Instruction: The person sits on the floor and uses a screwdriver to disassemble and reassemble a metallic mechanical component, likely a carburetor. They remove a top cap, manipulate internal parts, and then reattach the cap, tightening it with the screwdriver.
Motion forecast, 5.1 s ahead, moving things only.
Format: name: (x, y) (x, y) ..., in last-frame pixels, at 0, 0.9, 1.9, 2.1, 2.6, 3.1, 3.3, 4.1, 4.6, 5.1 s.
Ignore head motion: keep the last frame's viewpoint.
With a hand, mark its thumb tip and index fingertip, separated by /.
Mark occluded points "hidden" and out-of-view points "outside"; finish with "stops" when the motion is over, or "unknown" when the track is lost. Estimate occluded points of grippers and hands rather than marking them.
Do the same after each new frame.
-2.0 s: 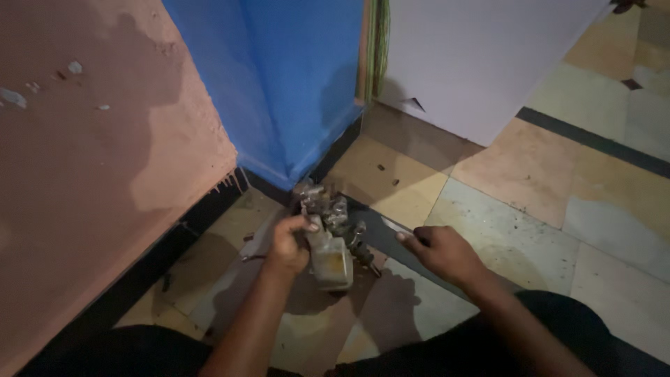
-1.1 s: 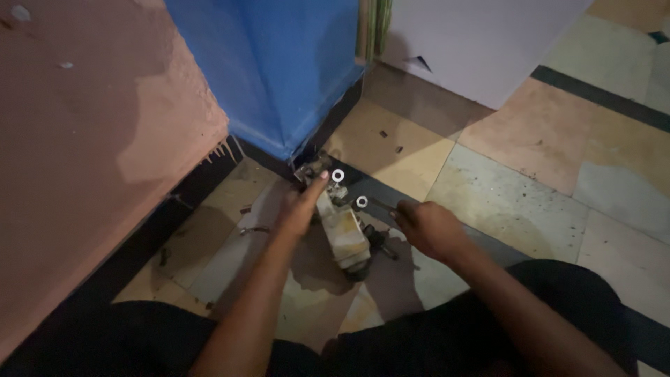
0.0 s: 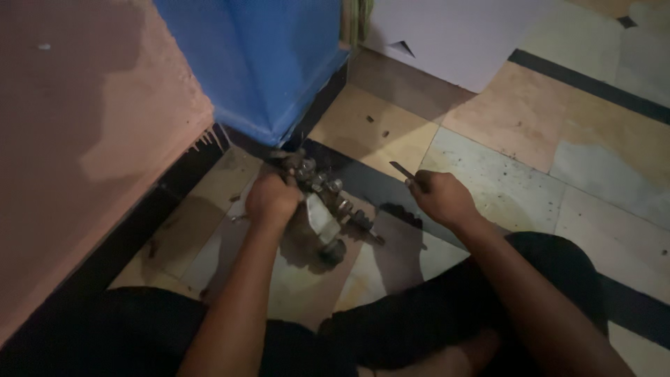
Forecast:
metal cylinder assembly with plastic reservoir: (316, 204) (336, 210) (340, 205) (342, 209) (341, 212) (343, 210) stops
orange-handled knife: (410, 176) (405, 187) (420, 196) (394, 183) (402, 203) (407, 164) (389, 197) (402, 186) (397, 193) (390, 191)
pushrod with black rubber boot: (363, 223) (383, 208) (377, 197) (381, 200) (379, 202) (382, 198) (380, 196) (382, 192) (380, 192) (378, 197)
left hand: (297, 177)/(287, 191) (317, 176)/(303, 155) (332, 182)/(327, 167) (334, 192)/(329, 174) (340, 196)/(325, 168) (344, 196)/(325, 170) (347, 195)/(326, 167) (348, 192)/(326, 167) (345, 195)/(323, 173) (343, 198)/(324, 172)
right hand: (409, 182)/(416, 185) (392, 203)/(402, 180) (390, 196)/(372, 193) (407, 188)/(400, 187) (401, 199)/(413, 200) (413, 173)/(415, 169) (398, 201)/(388, 194) (400, 184)/(403, 178) (406, 195)/(407, 191) (392, 199)/(401, 195)

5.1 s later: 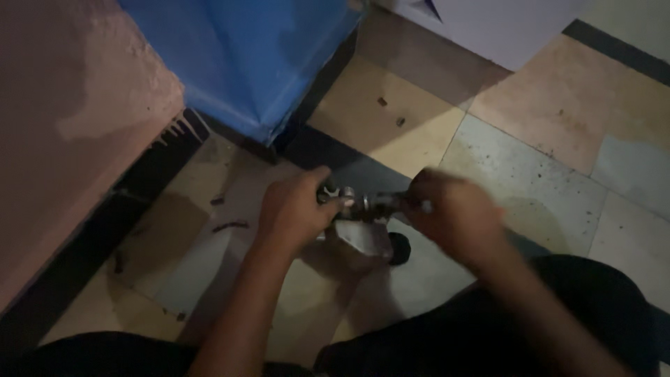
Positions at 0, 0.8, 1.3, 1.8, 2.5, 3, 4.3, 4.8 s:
metal cylinder assembly with plastic reservoir: (351, 220) (357, 225) (374, 228) (382, 239) (376, 240) (390, 242) (394, 229) (394, 235)
orange-handled knife: (403, 199) (444, 172) (385, 192) (394, 213) (419, 220) (415, 227) (405, 204) (415, 215)
pushrod with black rubber boot: (388, 204) (394, 201) (393, 202) (395, 198) (413, 205) (404, 191) (403, 171) (407, 175)
left hand: (347, 206)/(324, 173) (349, 207)/(358, 157) (373, 207)/(360, 194) (383, 235)/(371, 216) (388, 238)/(370, 226) (398, 229)/(381, 180) (383, 186)/(386, 161) (398, 200)/(397, 169)
right hand: (405, 209)/(416, 203) (451, 178)/(456, 175) (389, 215)/(385, 187) (408, 217)/(393, 199) (421, 224)/(417, 190) (418, 212)/(416, 172) (412, 182)/(420, 126) (406, 174)/(416, 131)

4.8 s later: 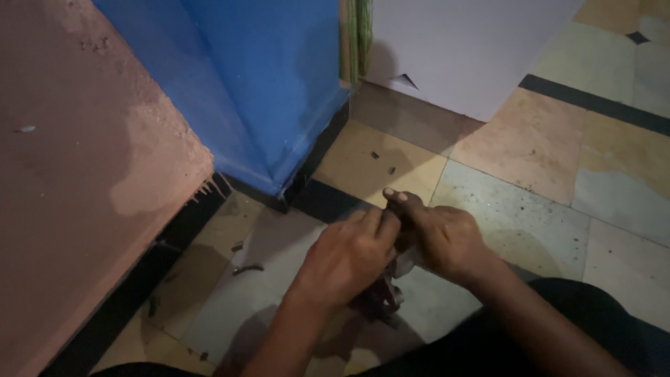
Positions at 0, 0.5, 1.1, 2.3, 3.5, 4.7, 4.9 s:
metal cylinder assembly with plastic reservoir: (389, 279) (391, 265) (386, 267) (392, 267) (386, 264) stops
orange-handled knife: (406, 260) (443, 189) (399, 245) (404, 253) (424, 202) (412, 214) (410, 218)
pushrod with black rubber boot: (398, 225) (385, 225) (381, 222) (393, 223) (383, 217) (375, 214) (377, 213)
left hand: (392, 247)/(389, 221) (380, 238)/(373, 223) (378, 231)/(364, 222) (380, 241)/(368, 218) (370, 217)/(376, 210) (362, 211)/(365, 209) (364, 213)/(366, 210)
right hand: (398, 224)/(400, 189) (431, 201)/(427, 179) (388, 254)/(393, 219) (403, 230)/(408, 211) (404, 219)/(394, 218) (387, 230)/(390, 211) (391, 229)/(387, 215)

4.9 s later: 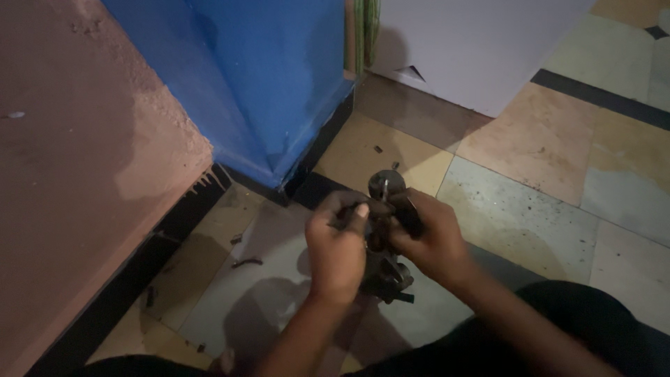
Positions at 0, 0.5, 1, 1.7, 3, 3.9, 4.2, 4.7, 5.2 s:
metal cylinder assembly with plastic reservoir: (385, 257) (381, 256) (390, 244) (382, 246) (400, 245) (404, 241) (387, 234) (379, 236) (382, 238)
orange-handled knife: (411, 215) (423, 221) (424, 257) (428, 266) (447, 224) (446, 225) (432, 210) (411, 233) (469, 237)
pushrod with black rubber boot: (378, 208) (379, 212) (384, 216) (375, 221) (382, 232) (384, 221) (356, 210) (347, 202) (359, 205)
left hand: (365, 208)/(367, 205) (365, 207)/(370, 198) (371, 211)/(379, 186) (376, 234)/(380, 218) (392, 248)/(391, 238) (398, 246)/(389, 204) (374, 227)/(354, 189) (362, 209)/(360, 202) (373, 203)/(371, 204)
right hand: (392, 226)/(388, 211) (402, 225)/(397, 201) (405, 232)/(404, 210) (408, 229)/(404, 217) (418, 247)/(415, 247) (419, 228)/(409, 217) (433, 227)/(422, 208) (410, 243)/(402, 229) (397, 246)/(394, 232)

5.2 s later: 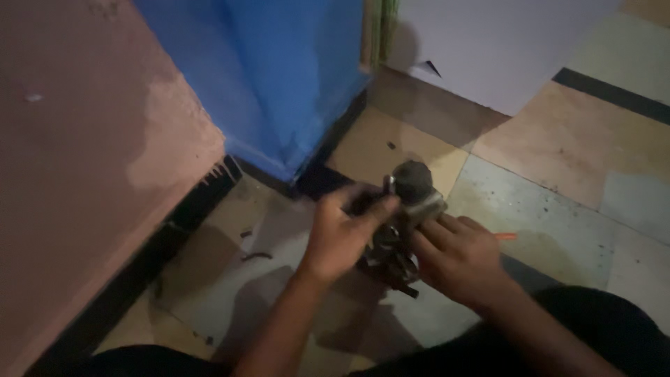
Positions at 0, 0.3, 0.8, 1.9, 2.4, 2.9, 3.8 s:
metal cylinder assembly with plastic reservoir: (400, 236) (402, 238) (403, 238) (410, 237) (406, 240) (404, 235) (407, 250)
orange-handled knife: (492, 238) (507, 234) (507, 235) (528, 245) (520, 248) (521, 237) (462, 242)
pushrod with black rubber boot: (379, 201) (384, 203) (386, 203) (392, 208) (387, 210) (384, 208) (387, 202)
left hand: (395, 200)/(391, 200) (397, 202)/(392, 206) (402, 202)/(399, 200) (413, 205)/(400, 210) (414, 206)/(399, 205) (412, 205)/(400, 196) (382, 196)/(388, 201)
right hand: (415, 244)/(414, 229) (431, 239)/(420, 225) (427, 242)/(425, 231) (440, 240)/(428, 226) (422, 254)/(422, 236) (437, 242)/(427, 232) (430, 254)/(423, 252)

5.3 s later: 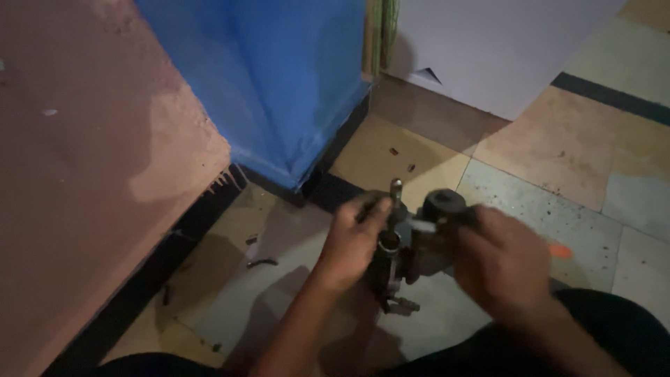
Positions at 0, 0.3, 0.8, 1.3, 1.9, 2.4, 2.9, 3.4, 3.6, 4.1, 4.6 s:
metal cylinder assembly with plastic reservoir: (408, 253) (411, 239) (417, 244) (420, 251) (423, 252) (426, 251) (430, 253) (424, 254) (422, 248) (386, 214) (386, 236)
orange-handled knife: (482, 238) (506, 244) (560, 250) (559, 260) (568, 282) (573, 289) (572, 293) (570, 303) (565, 291) (556, 270) (441, 245)
pushrod with black rubber boot: (394, 209) (386, 205) (403, 212) (411, 217) (413, 218) (412, 217) (418, 221) (412, 221) (418, 212) (381, 176) hidden
left hand: (389, 201)/(396, 212) (389, 203)/(392, 203) (409, 216)/(404, 218) (418, 224)/(413, 221) (421, 223)/(412, 221) (419, 224)/(414, 218) (431, 235)/(413, 223) (412, 278)/(411, 235) (405, 259)/(415, 233) (395, 239)/(384, 219) (395, 266)/(381, 230)
right hand: (454, 245)/(452, 237) (461, 251)/(453, 243) (461, 244)/(448, 243) (459, 257)/(439, 244) (462, 268)/(453, 267) (462, 261)/(449, 245) (463, 269)/(449, 253) (463, 274)/(443, 252) (459, 260)/(439, 240) (461, 245)/(441, 234) (450, 256)/(440, 239)

